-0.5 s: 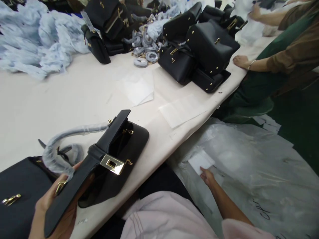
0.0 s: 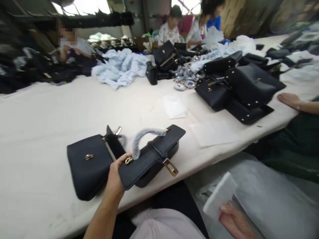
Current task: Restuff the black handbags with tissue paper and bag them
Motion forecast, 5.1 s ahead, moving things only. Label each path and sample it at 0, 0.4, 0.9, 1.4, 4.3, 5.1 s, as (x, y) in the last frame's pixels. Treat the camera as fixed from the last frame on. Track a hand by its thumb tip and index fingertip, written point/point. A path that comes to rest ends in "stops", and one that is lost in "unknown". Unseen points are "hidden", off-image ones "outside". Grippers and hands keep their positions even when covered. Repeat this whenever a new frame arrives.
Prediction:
black handbag with gold clasp: (152, 158) (146, 158) (146, 171) (149, 161) (147, 163) (149, 156)
white padding sheet: (220, 196) (192, 182) (154, 156) (154, 166) (158, 156) (156, 154)
left hand: (135, 161)/(134, 155) (126, 147)/(131, 149) (134, 157)/(138, 168) (136, 164)/(141, 167) (149, 165)/(153, 153) (136, 161)/(143, 160)
right hand: (219, 202)/(217, 194) (187, 164)/(178, 159) (167, 142)/(165, 146) (165, 161)/(162, 164) (164, 154)/(158, 154) (160, 156)/(158, 156)

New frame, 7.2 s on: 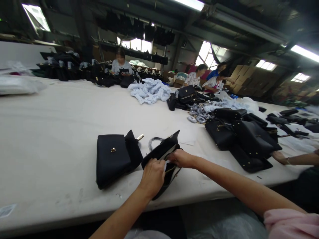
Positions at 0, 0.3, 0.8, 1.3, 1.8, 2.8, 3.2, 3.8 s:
black handbag with gold clasp: (162, 163) (162, 154) (166, 154) (170, 155) (175, 165) (171, 158) (173, 162) (174, 168)
left hand: (160, 169)/(164, 170) (168, 165)/(174, 162) (179, 157)/(179, 159) (184, 162)/(185, 167) (190, 165)/(193, 172) (189, 160)/(193, 158) (188, 165)/(191, 167) (151, 162)/(155, 166)
right hand: (172, 161)/(170, 164) (179, 158)/(175, 155) (184, 156)/(185, 158) (191, 163)/(191, 165) (194, 163)/(195, 171) (195, 163)/(187, 157) (195, 171)/(189, 166) (196, 168)/(192, 165)

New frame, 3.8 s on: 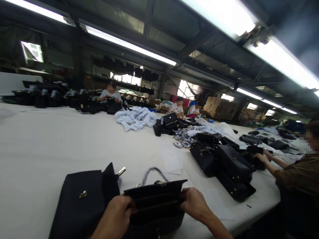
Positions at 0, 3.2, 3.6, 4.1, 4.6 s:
black handbag with gold clasp: (156, 209) (38, 152) stops
black handbag with gold clasp: (84, 201) (118, 221) (137, 205) (148, 221) hidden
left hand: (131, 204)/(136, 209) (101, 214)/(98, 199) (106, 222)/(97, 215) (126, 212)/(122, 204) unknown
right hand: (183, 205)/(179, 201) (147, 217)/(148, 205) (160, 200)/(158, 197) (166, 195)/(164, 193) (193, 233)/(190, 227)

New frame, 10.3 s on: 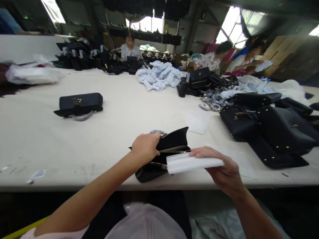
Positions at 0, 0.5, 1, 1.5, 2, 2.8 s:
black handbag with gold clasp: (160, 154) (159, 158) (157, 158) (156, 159) (155, 157) (156, 155)
white padding sheet: (192, 163) (160, 158) (160, 158) (160, 157) (170, 143) (166, 149)
left hand: (157, 152)/(157, 141) (156, 148)/(158, 141) (151, 149)/(156, 140) (148, 154)/(156, 137) (150, 150)/(145, 138) (146, 160)/(152, 161)
right hand: (203, 165)/(198, 159) (172, 153)/(167, 154) (176, 151)/(168, 157) (173, 149)/(163, 150) (176, 141)/(175, 140) (172, 147)/(171, 146)

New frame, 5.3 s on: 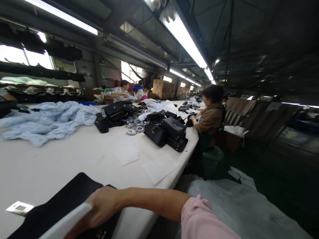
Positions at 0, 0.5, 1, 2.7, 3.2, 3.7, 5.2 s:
black handbag with gold clasp: hidden outside outside (81, 238) outside outside outside
white padding sheet: (67, 222) (92, 232) (82, 232) outside outside outside (73, 232)
right hand: outside (109, 216)/(110, 211) (109, 214)/(105, 222) (108, 230)/outside outside outside (89, 235)/(78, 232)

